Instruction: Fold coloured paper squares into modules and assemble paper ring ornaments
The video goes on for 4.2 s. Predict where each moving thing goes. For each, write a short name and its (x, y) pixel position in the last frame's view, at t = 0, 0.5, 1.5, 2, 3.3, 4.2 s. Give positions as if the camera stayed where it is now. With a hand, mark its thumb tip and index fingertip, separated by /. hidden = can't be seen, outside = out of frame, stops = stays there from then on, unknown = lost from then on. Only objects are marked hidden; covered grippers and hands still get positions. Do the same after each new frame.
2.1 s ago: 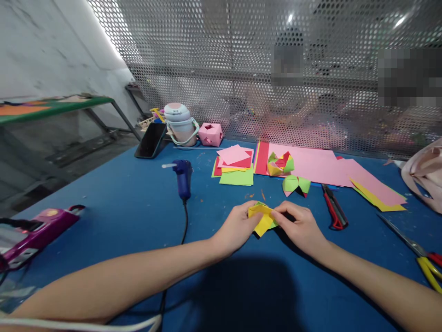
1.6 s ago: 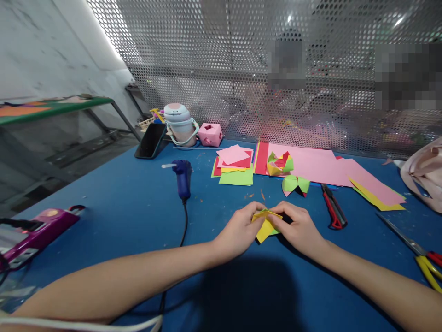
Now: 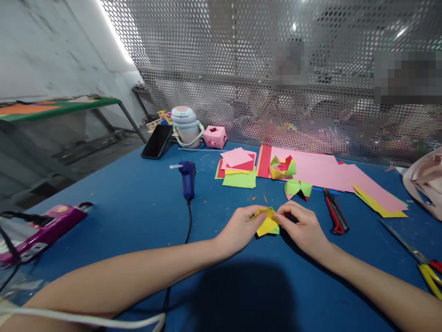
yellow and green folded paper module: (267, 223) (268, 234) (296, 281) (255, 266) (229, 200) (229, 203)
blue hot glue gun: (189, 176) (189, 176) (189, 176) (193, 173) (250, 210) (252, 214)
left hand: (267, 213)/(275, 216) (268, 222)/(275, 225) (274, 266)/(310, 266) (236, 245)/(274, 239) (230, 194)/(235, 199) (229, 196)/(238, 200)
right hand: (276, 215)/(278, 221) (276, 224)/(271, 229) (215, 199)/(216, 192) (190, 184)/(196, 180) (249, 217)/(246, 214) (253, 222)/(247, 214)

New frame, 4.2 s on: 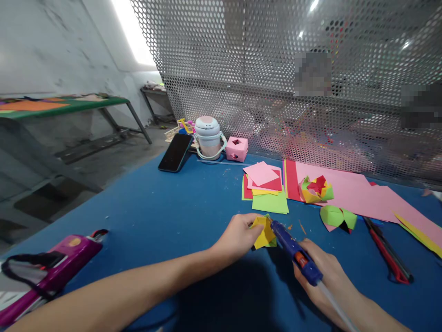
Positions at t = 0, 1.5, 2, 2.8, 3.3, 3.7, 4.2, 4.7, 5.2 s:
yellow and green folded paper module: (264, 233) (264, 234) (263, 229) (270, 253) (286, 302) (296, 321) (296, 320) (300, 327) (298, 329)
blue hot glue gun: (296, 252) (294, 251) (302, 247) (303, 241) stops
left hand: (265, 226)/(273, 230) (265, 225)/(269, 235) (264, 225)/(271, 226) (274, 247)/(273, 249) (294, 291)/(282, 291) (297, 306)/(292, 302) (290, 290)/(282, 300) (293, 300)/(287, 300) (294, 294)/(291, 305)
right hand: (299, 263)/(292, 253) (297, 263)/(293, 259) (300, 258)/(300, 262) (327, 286)/(338, 293) (297, 286)/(298, 296) (307, 301)/(308, 316) (305, 300)/(307, 312) (306, 303)/(308, 313) (306, 305)/(299, 310)

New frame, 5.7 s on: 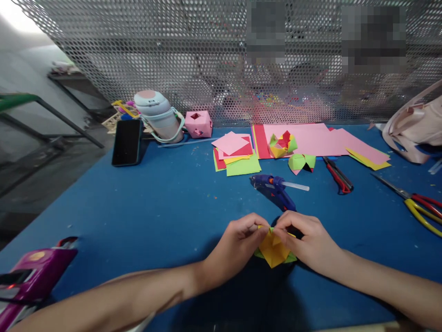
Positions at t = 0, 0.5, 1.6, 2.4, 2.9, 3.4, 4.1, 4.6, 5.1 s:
yellow and green folded paper module: (274, 248) (274, 251) (271, 242) (266, 230) (256, 213) stops
blue hot glue gun: (272, 187) (272, 187) (272, 187) (274, 187) (293, 191) (290, 217) stops
left hand: (268, 227)/(269, 235) (270, 232)/(272, 240) (272, 230)/(272, 235) (267, 219)/(261, 227) (255, 205)/(249, 211) stops
right hand: (275, 230)/(277, 238) (277, 235)/(272, 230) (278, 228)/(279, 237) (280, 203)/(281, 188) (295, 209)/(288, 200) (286, 224)/(288, 225) (289, 224)/(288, 227) stops

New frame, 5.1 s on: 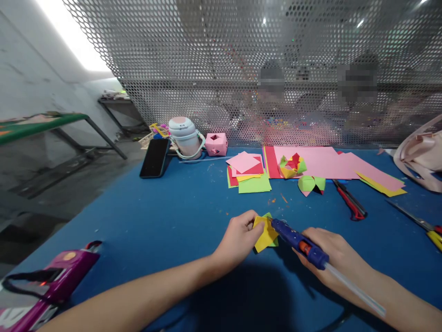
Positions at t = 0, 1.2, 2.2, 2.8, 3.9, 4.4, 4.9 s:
yellow and green folded paper module: (266, 232) (266, 233) (267, 235) (266, 231) (279, 259) (280, 263) (281, 270)
blue hot glue gun: (300, 243) (302, 241) (302, 239) (305, 238) (304, 215) stops
left hand: (265, 223)/(259, 231) (265, 222)/(260, 231) (267, 223)/(261, 231) (264, 221)/(259, 229) (278, 244)/(272, 251) (277, 243)/(278, 252) (277, 246)/(281, 257)
right hand: (302, 248)/(303, 252) (301, 246)/(304, 252) (298, 247)/(304, 253) (302, 248)/(309, 254) (291, 256)/(293, 252) (288, 249)/(286, 256) (286, 249)/(286, 257)

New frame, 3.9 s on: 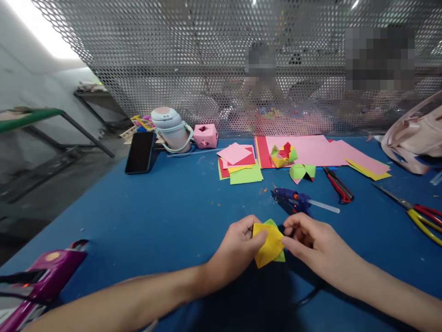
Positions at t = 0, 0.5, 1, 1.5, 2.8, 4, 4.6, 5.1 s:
yellow and green folded paper module: (269, 243) (271, 248) (271, 253) (269, 250) (272, 250) (260, 221) stops
blue hot glue gun: (293, 200) (293, 200) (293, 200) (293, 200) (293, 200) (299, 201) (293, 228) (295, 228)
left hand: (269, 230)/(263, 237) (268, 229)/(269, 237) (268, 232)/(271, 242) (267, 230)/(268, 239) (271, 230)/(273, 244) (259, 212)/(252, 213) stops
right hand: (281, 240)/(283, 236) (279, 235)/(277, 240) (276, 234)/(277, 242) (277, 235)/(279, 243) (279, 234)/(275, 245) (295, 215)/(292, 216) (293, 234)/(295, 236) (294, 234)/(298, 238)

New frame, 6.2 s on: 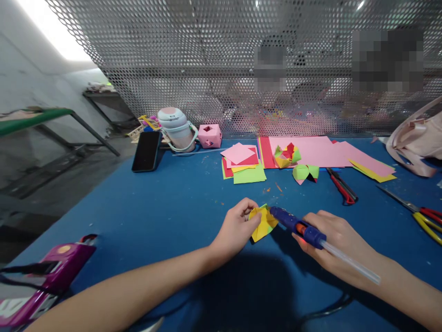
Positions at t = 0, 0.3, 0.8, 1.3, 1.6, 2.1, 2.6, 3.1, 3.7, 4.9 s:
yellow and green folded paper module: (263, 223) (263, 223) (263, 222) (262, 219) (263, 220) (272, 235) (275, 242) (274, 244) (275, 253) (275, 252)
blue hot glue gun: (299, 228) (300, 227) (301, 227) (311, 210) (302, 200) (299, 202) stops
left hand: (264, 213)/(258, 215) (263, 213)/(259, 215) (262, 213)/(258, 215) (263, 210)/(257, 210) (265, 211)/(255, 210) (276, 225)/(265, 225) (274, 225)/(272, 233) (273, 227)/(271, 236) (272, 233)/(273, 243) (272, 232)/(270, 238)
right hand: (298, 233)/(303, 240) (299, 233)/(305, 241) (298, 234)/(305, 245) (303, 222)/(302, 229) (296, 207)/(293, 208) (292, 236)/(296, 241) (283, 233)/(282, 233) (285, 234)/(277, 240) (276, 233)/(277, 239) (280, 234)/(279, 238)

